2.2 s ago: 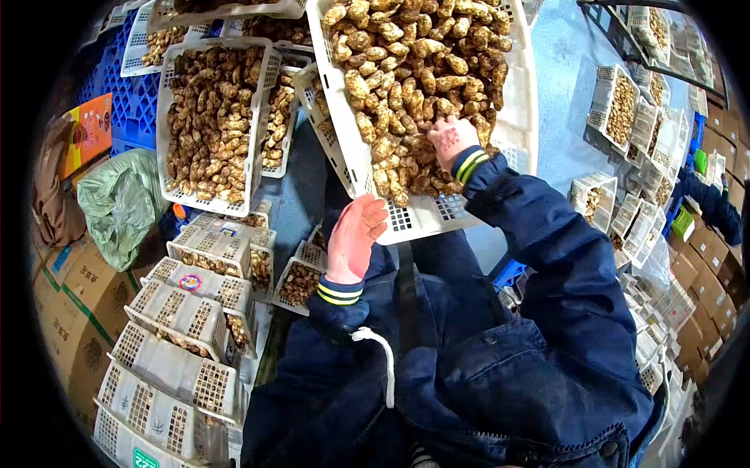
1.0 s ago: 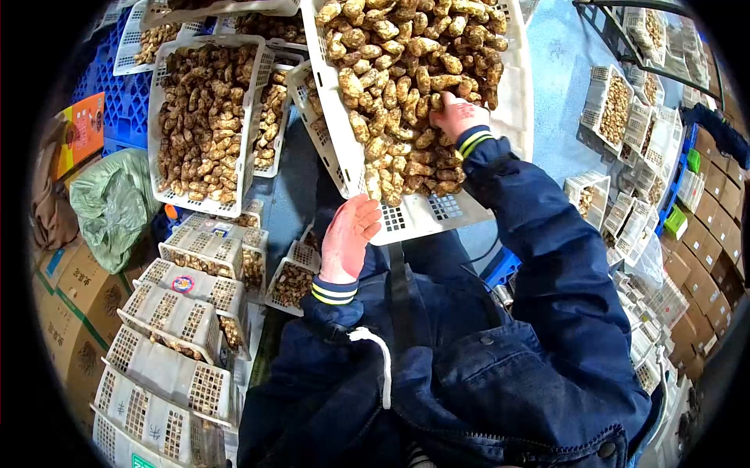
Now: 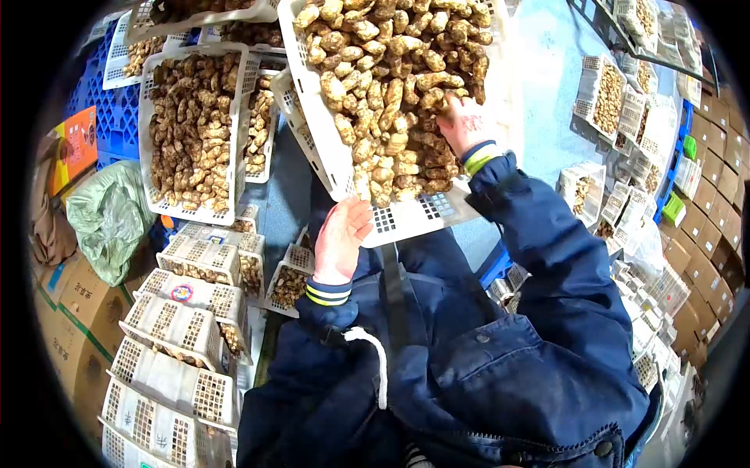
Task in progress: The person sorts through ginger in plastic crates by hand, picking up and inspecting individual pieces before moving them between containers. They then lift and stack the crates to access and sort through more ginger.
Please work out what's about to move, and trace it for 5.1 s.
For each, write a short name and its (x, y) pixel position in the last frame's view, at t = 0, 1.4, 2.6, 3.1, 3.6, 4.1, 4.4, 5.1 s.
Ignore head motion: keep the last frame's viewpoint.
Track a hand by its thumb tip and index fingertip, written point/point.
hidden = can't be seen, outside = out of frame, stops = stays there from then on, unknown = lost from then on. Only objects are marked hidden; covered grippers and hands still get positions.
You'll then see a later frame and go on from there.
knobby brown ginger piece: hidden hidden (444, 115) (548, 159) (580, 190) (574, 175) (563, 190) (466, 189)
left hand: (340, 203)/(356, 195) (344, 201)/(362, 191) (329, 179)/(361, 160) (380, 177)/(415, 164) (387, 187)/(422, 167) (382, 181)/(415, 163) (437, 207)/(458, 188) (412, 166)/(467, 218)
right hand: (436, 121)/(445, 101) (424, 135)/(422, 123) (452, 116)/(441, 92) (558, 178)/(545, 121) (607, 196)/(594, 141) (604, 185)/(583, 125) (591, 202)/(565, 128) (542, 213)/(472, 119)

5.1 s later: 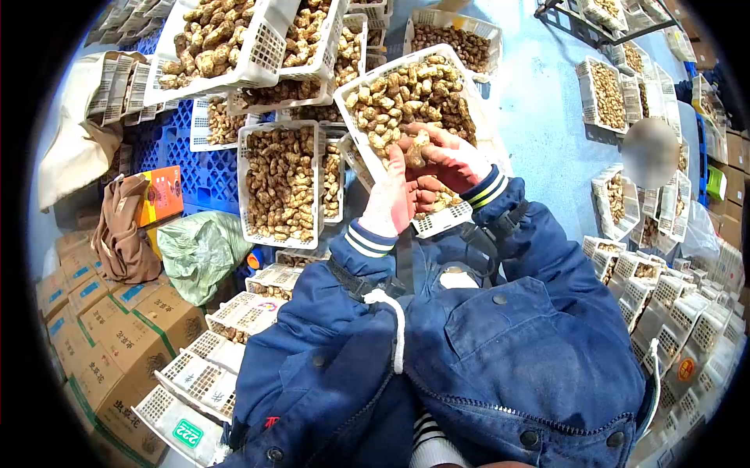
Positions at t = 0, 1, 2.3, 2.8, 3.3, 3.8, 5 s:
knobby brown ginger piece: (414, 149) (343, 182) hidden hidden hidden hidden hidden
left hand: (390, 143)/(430, 168) (334, 195)/(355, 190) (319, 213)/(337, 205) (395, 208)/(409, 206) (392, 209)/(406, 205) (396, 207)/(407, 209) (398, 213)/(409, 211)
right hand: (434, 142)/(411, 125) (347, 181)/(336, 169) (441, 166)/(437, 158) (425, 175)/(421, 158) (435, 142)/(432, 135) (426, 154)/(427, 144) (450, 155)/(432, 152)

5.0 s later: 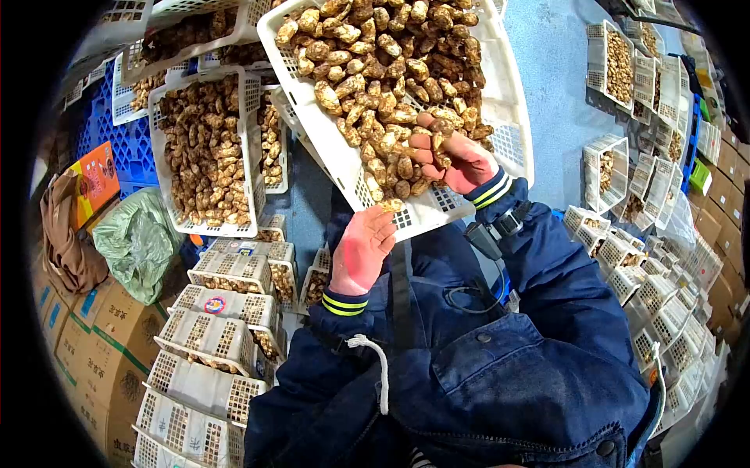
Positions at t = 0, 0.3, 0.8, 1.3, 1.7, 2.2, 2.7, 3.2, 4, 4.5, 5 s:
slender brown ginger piece: (441, 147) (442, 150) (435, 177) hidden hidden hidden hidden hidden hidden hidden hidden
plump tan ginger piece: hidden hidden hidden hidden hidden (442, 117) (416, 94) hidden hidden hidden hidden
left hand: (361, 214)/(379, 206) (356, 213)/(374, 207) (352, 208)/(370, 204) (345, 205)/(364, 202) (353, 206)/(369, 201) (352, 206)/(372, 196) (322, 199)/(352, 189) (208, 224)/(228, 210) (293, 207)/(317, 193) (293, 202)/(319, 190) (292, 198)/(319, 183)
right hand: (456, 134)/(421, 119) (450, 143)/(420, 130) (439, 187)/(428, 168) (450, 109)/(444, 96) (432, 116)/(420, 106) (459, 118)/(435, 87) (428, 100)/(400, 53) unknown

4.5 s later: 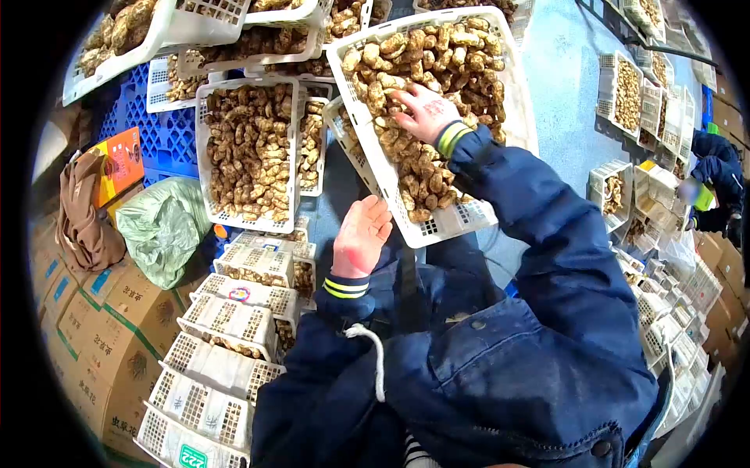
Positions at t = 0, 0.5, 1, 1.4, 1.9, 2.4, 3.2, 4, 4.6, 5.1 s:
short tan ginger piece: hidden hidden (450, 79) (463, 147) hidden hidden hidden hidden hidden hidden
small pale ginger piece: hidden hidden hidden hidden hidden (456, 140) (441, 156) hidden hidden hidden
right hand: (402, 119)/(400, 97) (442, 145)/(432, 129) (452, 80)/(457, 55) (474, 145)/(460, 125) (425, 174)/(432, 161) (455, 158)/(446, 141) (449, 151)/(442, 140) (438, 114)/(429, 107) (392, 144)/(386, 128) (391, 126)/(392, 112)

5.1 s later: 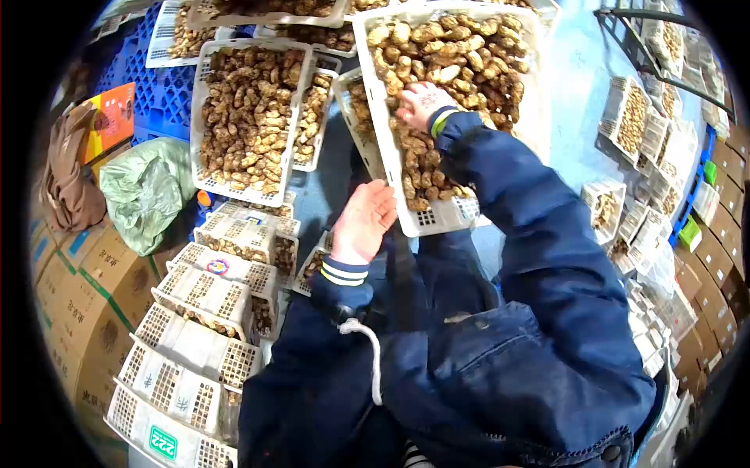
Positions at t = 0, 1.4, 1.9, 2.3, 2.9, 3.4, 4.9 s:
left hand: (358, 186)/(379, 181) (358, 180)/(373, 174) (364, 177)/(383, 171) (350, 175)/(370, 168) (355, 171)/(375, 168) (355, 169)/(375, 166) (363, 162)/(384, 159)
right hand: (405, 108)/(409, 94) (443, 47)/(452, 23) (398, 44)/(406, 20) (418, 117)/(418, 95) (468, 42)/(480, 23) (454, 134)/(454, 114) (463, 118)/(458, 106)

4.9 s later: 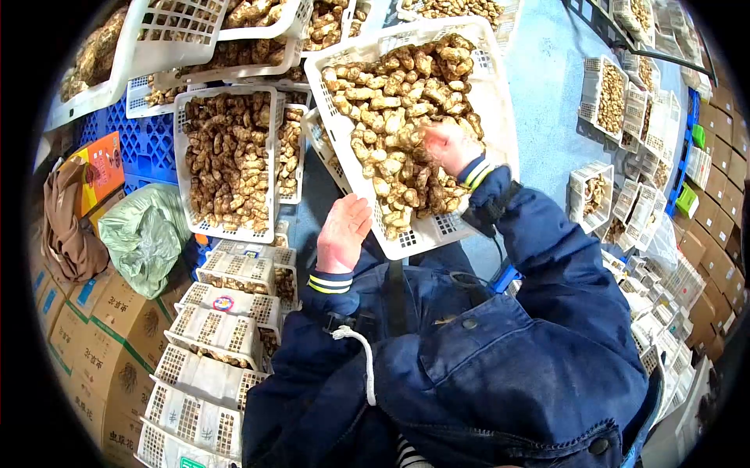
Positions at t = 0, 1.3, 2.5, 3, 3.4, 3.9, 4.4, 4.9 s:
long pale ginger piece: hidden hidden hidden hidden hidden hidden (420, 130) (469, 112)
right hand: (426, 142)/(419, 129) (471, 124)/(460, 120) (423, 122)/(425, 119) (413, 73)/(421, 65) (425, 117)/(422, 104) (411, 111)/(400, 107) (432, 130)/(425, 124) (467, 120)/(465, 112)

